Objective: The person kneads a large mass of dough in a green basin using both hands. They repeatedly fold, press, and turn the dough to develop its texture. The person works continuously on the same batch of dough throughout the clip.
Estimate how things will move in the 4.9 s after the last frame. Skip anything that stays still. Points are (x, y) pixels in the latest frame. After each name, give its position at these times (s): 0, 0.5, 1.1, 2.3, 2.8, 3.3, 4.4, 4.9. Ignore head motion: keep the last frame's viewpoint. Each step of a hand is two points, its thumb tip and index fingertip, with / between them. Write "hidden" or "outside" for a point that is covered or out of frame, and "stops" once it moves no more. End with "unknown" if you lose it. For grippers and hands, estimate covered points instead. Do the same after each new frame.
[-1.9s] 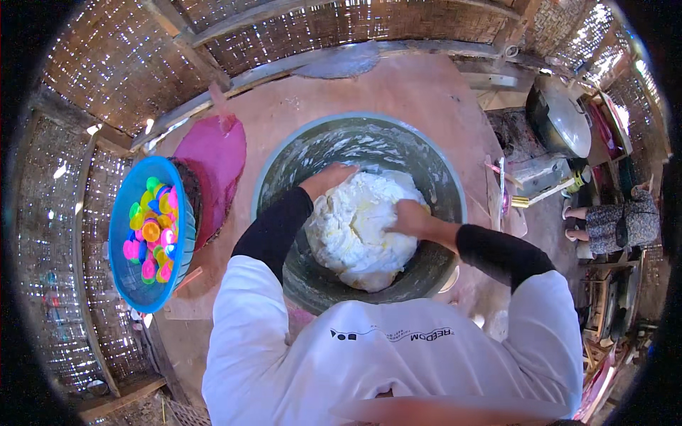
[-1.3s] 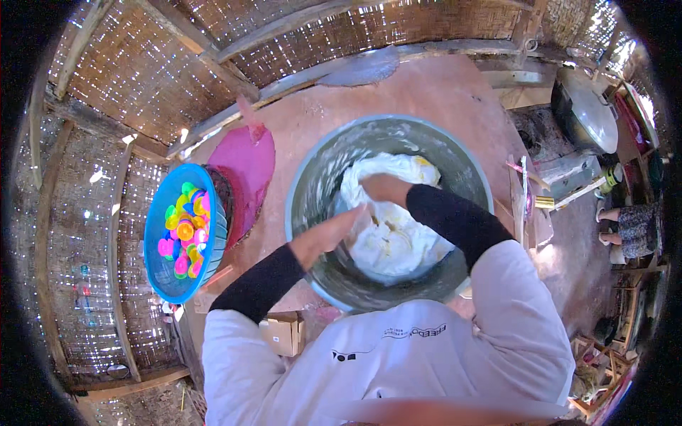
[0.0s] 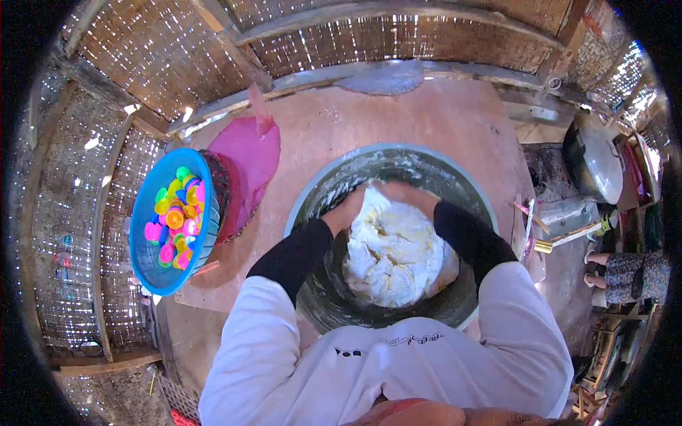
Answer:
left hand: (371, 183)/(386, 192) (367, 294)/(375, 274) (365, 264)/(368, 242) (391, 194)/(401, 204) (367, 287)/(373, 273) (360, 264)/(368, 240) (388, 185)/(398, 193) (366, 308)/(381, 271)
right hand: (372, 184)/(379, 192) (419, 283)/(414, 271) (397, 262)/(392, 257) (396, 189)/(400, 188) (409, 290)/(406, 279) (394, 266)/(388, 254) (397, 188)/(407, 189) (417, 296)/(407, 283)

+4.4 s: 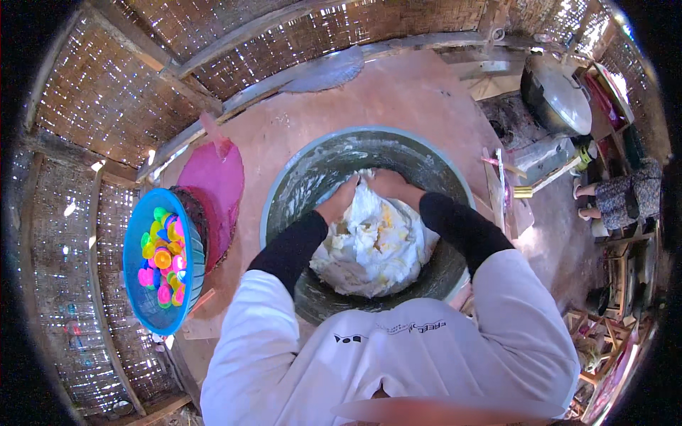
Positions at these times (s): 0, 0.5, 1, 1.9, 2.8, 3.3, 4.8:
large mass of pale dough: (373, 240) (372, 241) (372, 244) (370, 236) (378, 238) (367, 226) (375, 228)
left hand: (355, 174)/(367, 179) (361, 296)/(366, 257) (363, 210)/(354, 179) (357, 245)/(348, 225) (395, 167)/(401, 185) (333, 171)/(347, 174) (351, 193)/(337, 184)
right hand: (364, 174)/(374, 173) (407, 273)/(395, 262) (366, 194)/(368, 188) (373, 223)/(374, 218) (392, 210)/(391, 197) (351, 180)/(354, 170) (400, 177)/(410, 174)

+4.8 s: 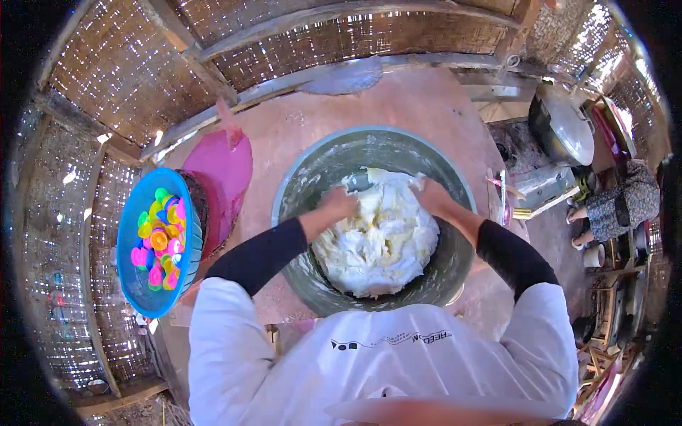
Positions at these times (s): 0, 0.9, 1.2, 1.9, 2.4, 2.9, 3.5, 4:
large mass of pale dough: (376, 234) (376, 246) (377, 244) (375, 247) (378, 249) (372, 249) (370, 243) (371, 240)
left hand: (356, 197)/(344, 188) (370, 204)/(374, 208) (357, 284)/(363, 267) (354, 253)/(359, 238) (371, 186)/(368, 192) (375, 218)/(379, 218) (352, 232)/(353, 219) (342, 175)/(334, 147)
right hand: (407, 187)/(415, 186) (379, 214)/(385, 202) (405, 269)/(400, 257) (397, 240)/(396, 230) (397, 194)/(407, 194) (386, 226)/(391, 211) (373, 219)/(373, 216) (383, 189)/(390, 181)

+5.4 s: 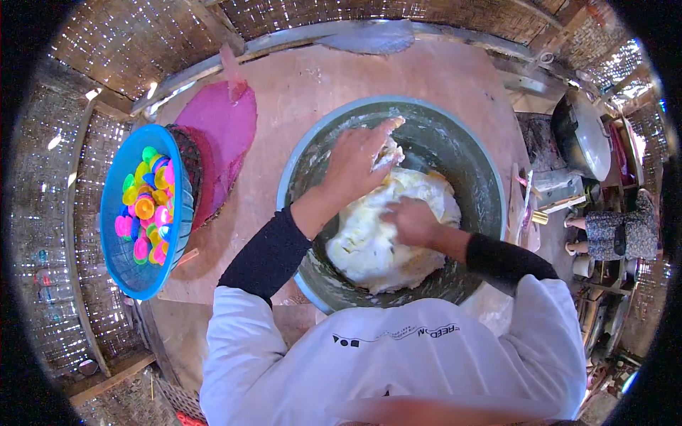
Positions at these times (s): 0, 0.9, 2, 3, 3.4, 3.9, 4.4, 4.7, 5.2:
large mass of pale dough: (391, 230) (389, 226) (388, 215) (395, 225) (387, 222) (388, 220) (387, 201) (398, 217) (399, 215)
left hand: (392, 158)/(396, 120) (381, 141)/(374, 104) (380, 113)/(353, 68) (387, 150)/(380, 105) (384, 141)/(379, 104) (381, 143)/(371, 109) (398, 172)/(374, 141) (359, 109)/(338, 67) (400, 134)/(396, 94)
right hand: (399, 236)/(385, 221) (381, 218)/(374, 209) (384, 143)/(375, 149) (410, 259)/(400, 243) (361, 180)/(360, 169) (384, 226)/(370, 210) (350, 197)/(343, 188) (390, 244)/(374, 219) (424, 140)/(413, 154)

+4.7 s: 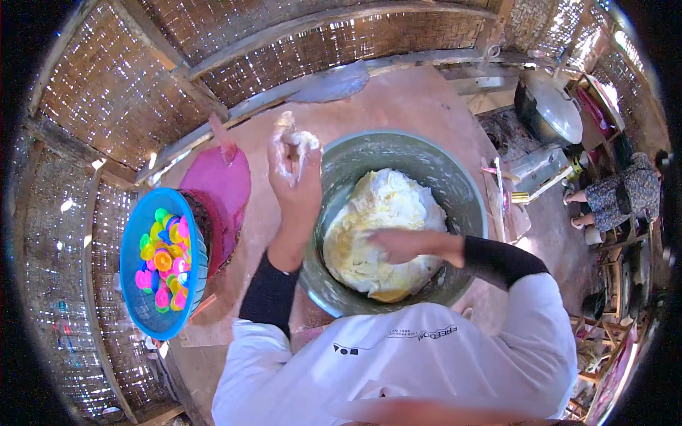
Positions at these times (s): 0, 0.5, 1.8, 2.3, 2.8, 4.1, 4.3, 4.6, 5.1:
left hand: (320, 148)/(300, 121) (363, 162)/(353, 131) (366, 178)/(379, 190) (365, 182)/(379, 195) (377, 234)/(384, 223) (403, 178)/(400, 184) (398, 174)/(395, 181) (364, 180)/(376, 191) (365, 288)/(370, 276)
right hand: (383, 259)/(366, 242) (396, 164)/(389, 179) (383, 221)/(381, 212) (410, 176)/(417, 186) (407, 237)/(406, 208) (425, 192)/(427, 205) (412, 171)/(422, 183) (371, 163)/(384, 168) (414, 268)/(410, 259)

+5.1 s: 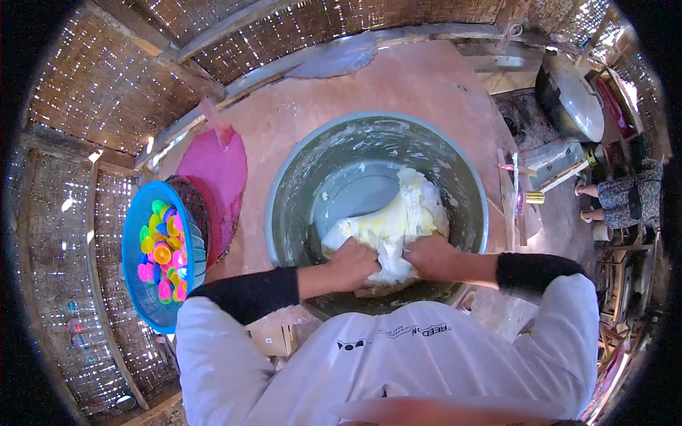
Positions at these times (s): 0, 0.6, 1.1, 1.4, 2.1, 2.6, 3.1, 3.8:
large mass of pale dough: (390, 232) (382, 232) (385, 235) (386, 233) (375, 244) (371, 244) (375, 239) (378, 248)
left hand: (364, 282)/(370, 269) (358, 232)/(361, 205) (392, 163)/(401, 178) (394, 162)/(403, 174) (362, 255)/(360, 254) (328, 233)/(328, 218) (327, 187)/(330, 198) (362, 284)/(367, 268)
right hand: (416, 265)/(412, 254) (406, 247)/(408, 230) (404, 214)/(423, 180) (397, 199)/(397, 176) (384, 241)/(387, 237) (394, 216)/(400, 192) (356, 162)/(361, 163) (400, 265)/(390, 252)

